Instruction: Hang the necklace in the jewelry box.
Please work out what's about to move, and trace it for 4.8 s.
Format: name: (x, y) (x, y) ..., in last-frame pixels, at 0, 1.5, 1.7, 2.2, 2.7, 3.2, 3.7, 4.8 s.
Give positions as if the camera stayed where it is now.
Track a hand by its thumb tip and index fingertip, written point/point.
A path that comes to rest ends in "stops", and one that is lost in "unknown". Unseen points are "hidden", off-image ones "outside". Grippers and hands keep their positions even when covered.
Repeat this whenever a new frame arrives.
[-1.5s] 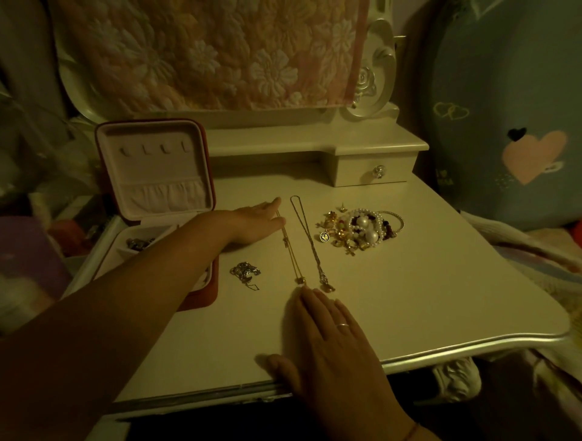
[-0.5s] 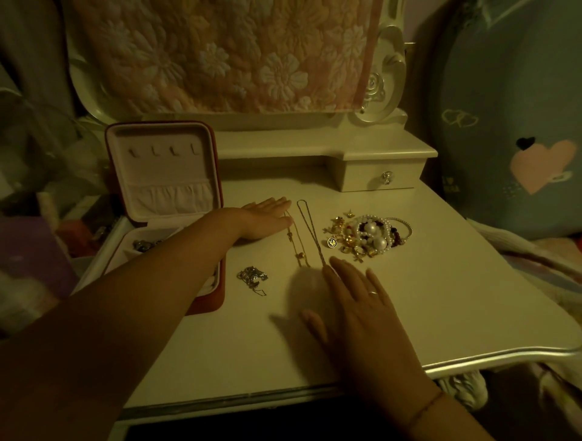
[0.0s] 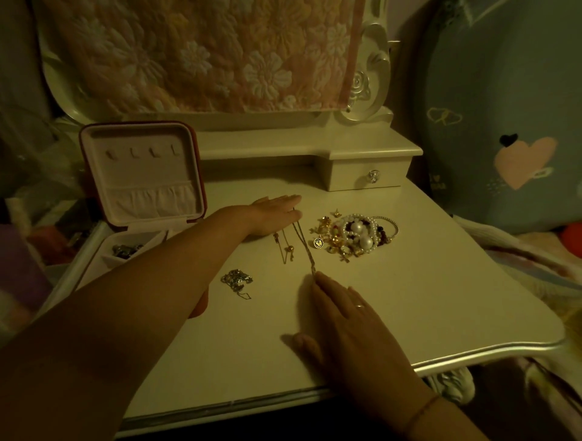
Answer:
gold necklace with round pendant: (283, 244) (278, 243) (278, 240) (270, 237) (270, 237) (270, 237) (270, 237) (269, 245)
dark chain pendant necklace: (306, 246) (287, 232) stops
silver necklace with small pendant: (237, 281) (237, 281) (237, 281) (237, 281) (237, 281) (251, 297) (267, 315) (258, 322)
thin silver necklace with drop pendant: (237, 281) (237, 281) (237, 281) (237, 281) (237, 281) (251, 297) (267, 315) (258, 322)
left hand: (300, 211)/(298, 196) (281, 214)/(278, 193) (279, 210)/(277, 189) (281, 206)/(275, 182) (245, 264)/(249, 249) (242, 274)/(254, 251) (267, 315)/(282, 285) (269, 322)/(277, 288)
right hand: (284, 328)/(303, 272) (245, 316)/(275, 257) (249, 312)/(275, 253) (250, 301)/(280, 261) (239, 281)/(245, 253) (240, 303)/(242, 296) (293, 239)/(289, 224) (290, 269)/(286, 263)

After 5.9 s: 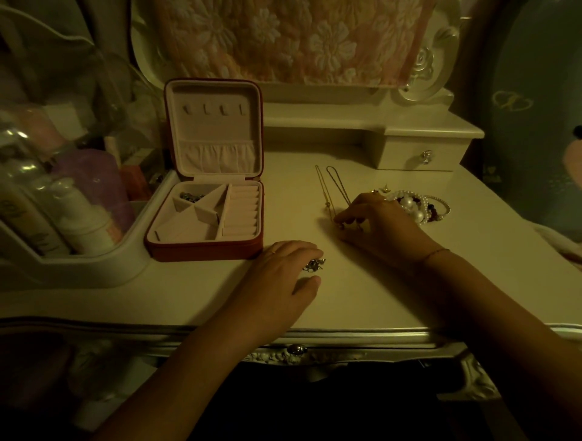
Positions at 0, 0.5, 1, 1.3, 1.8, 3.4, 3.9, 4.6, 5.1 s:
silver necklace with small pendant: (315, 265) (315, 265) (315, 265) (303, 261) (322, 262) (334, 252) (338, 277) (324, 273) (354, 262)
thin silver necklace with drop pendant: (315, 265) (315, 265) (315, 265) (303, 261) (326, 259) (412, 249) (366, 287) (369, 293) (395, 265)
left hand: (320, 275)/(330, 247) (322, 273)/(329, 246) (321, 270)/(318, 241) (318, 269)/(315, 234) (322, 255)/(327, 252) (316, 221)/(332, 195) (342, 222)/(370, 216) (319, 203)/(355, 204) (332, 247)/(346, 236)
right hand: (338, 230)/(333, 220) (339, 231)/(333, 219) (340, 231)/(334, 211) (312, 264)/(308, 250) (340, 244)/(341, 247) (449, 220)/(433, 218) (395, 233)/(384, 248) (399, 223)/(381, 234) (445, 246)/(416, 243)

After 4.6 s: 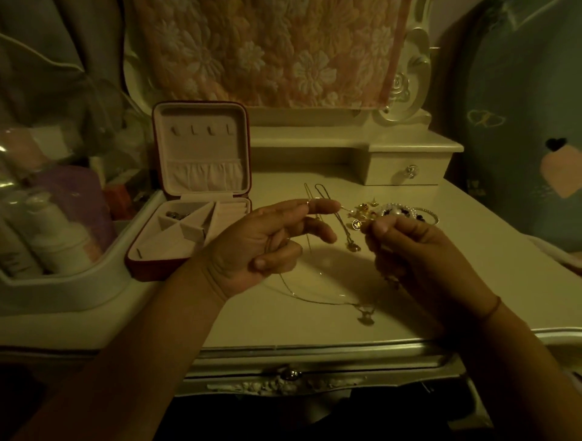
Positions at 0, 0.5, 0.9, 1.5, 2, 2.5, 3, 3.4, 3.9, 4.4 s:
silver necklace with small pendant: (311, 277) (342, 266) (342, 270) (354, 289) (367, 276) (368, 269) (382, 252) (379, 237) (359, 240) (361, 259)
thin silver necklace with drop pendant: (359, 296) (384, 267) (391, 276) (406, 286) (390, 263) (394, 260) (397, 247) (414, 241) (414, 231) (395, 264)
left hand: (304, 209)/(340, 209) (321, 256)/(335, 245) (320, 243)/(331, 249) (325, 245)/(337, 262) (329, 225)/(367, 249) (329, 241)/(353, 233) (341, 267)/(364, 260) (309, 230)/(322, 219) (307, 230)/(314, 227) (296, 205)/(321, 203)
right hand: (385, 223)/(370, 238) (433, 244)/(405, 247) (440, 250)/(405, 236) (426, 208)/(420, 220) (420, 170)/(410, 180) (421, 152)/(409, 159) (451, 121)/(446, 127) (513, 138)/(514, 142) (566, 161)/(562, 173) (465, 227)/(448, 217)

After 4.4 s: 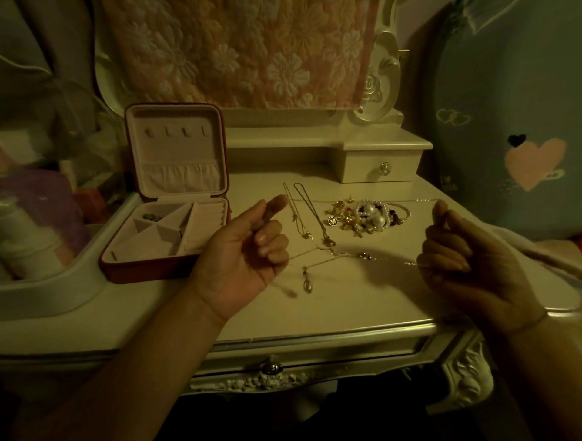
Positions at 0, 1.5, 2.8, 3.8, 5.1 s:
silver necklace with small pendant: (332, 253) (316, 254) (355, 245) (349, 246) (320, 223)
thin silver necklace with drop pendant: (364, 256) (331, 261) (366, 261) (359, 266) (381, 232)
left hand: (269, 203)/(291, 200) (295, 211)/(318, 191) (327, 212)/(339, 201) (340, 216)/(337, 212) (263, 196)/(266, 187)
right hand: (429, 219)/(411, 210) (332, 263)/(331, 272) (375, 198)/(357, 213) (355, 216)/(342, 228) (438, 189)/(446, 220)

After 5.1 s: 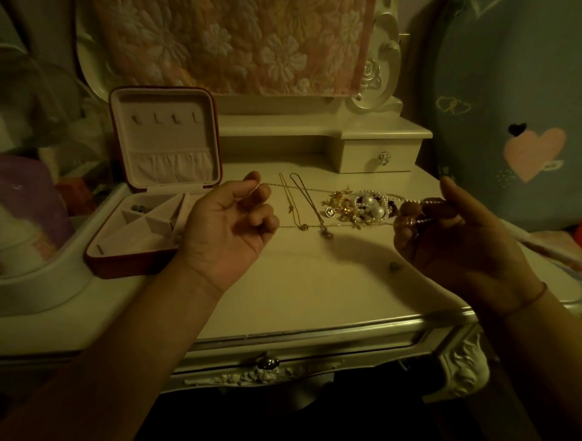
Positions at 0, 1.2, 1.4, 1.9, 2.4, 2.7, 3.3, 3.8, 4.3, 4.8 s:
silver necklace with small pendant: (318, 214) (284, 251) (294, 245) (305, 272) (344, 273) (358, 277) (331, 263) (326, 257) (333, 257) (323, 251)
thin silver necklace with drop pendant: (382, 223) (385, 271) (395, 263) (400, 271) (372, 273) (470, 263) (370, 257) (368, 247) (387, 246) (404, 226)
left hand: (257, 185)/(261, 176) (220, 201)/(241, 168) (216, 207)/(239, 174) (259, 246)/(283, 223) (342, 269)/(354, 253) (360, 274)/(364, 267) (343, 251)/(352, 244) (336, 237)/(350, 236) (340, 248)/(348, 231) (334, 238)/(342, 221)
right hand: (442, 178)/(451, 210) (432, 261)/(426, 247) (441, 255)/(437, 243) (424, 251)/(421, 245) (362, 277)/(363, 273) (369, 260)/(367, 262) (369, 254)/(366, 258) (382, 248)/(371, 251) (381, 212)/(374, 217) (419, 217)/(412, 226)

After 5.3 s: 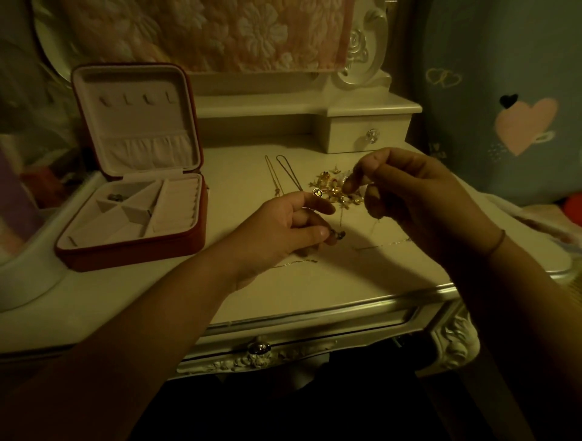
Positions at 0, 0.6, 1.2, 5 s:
silver necklace with small pendant: (323, 242) (315, 214) (305, 221) (259, 184)
thin silver necklace with drop pendant: (375, 227) (356, 245) stops
left hand: (325, 233)/(336, 213) (321, 219)/(329, 200) (261, 206)/(268, 205) (369, 293)/(381, 233)
right hand: (370, 163)/(359, 176) (333, 214)/(326, 200) (353, 235)/(349, 230) (412, 257)/(414, 212)

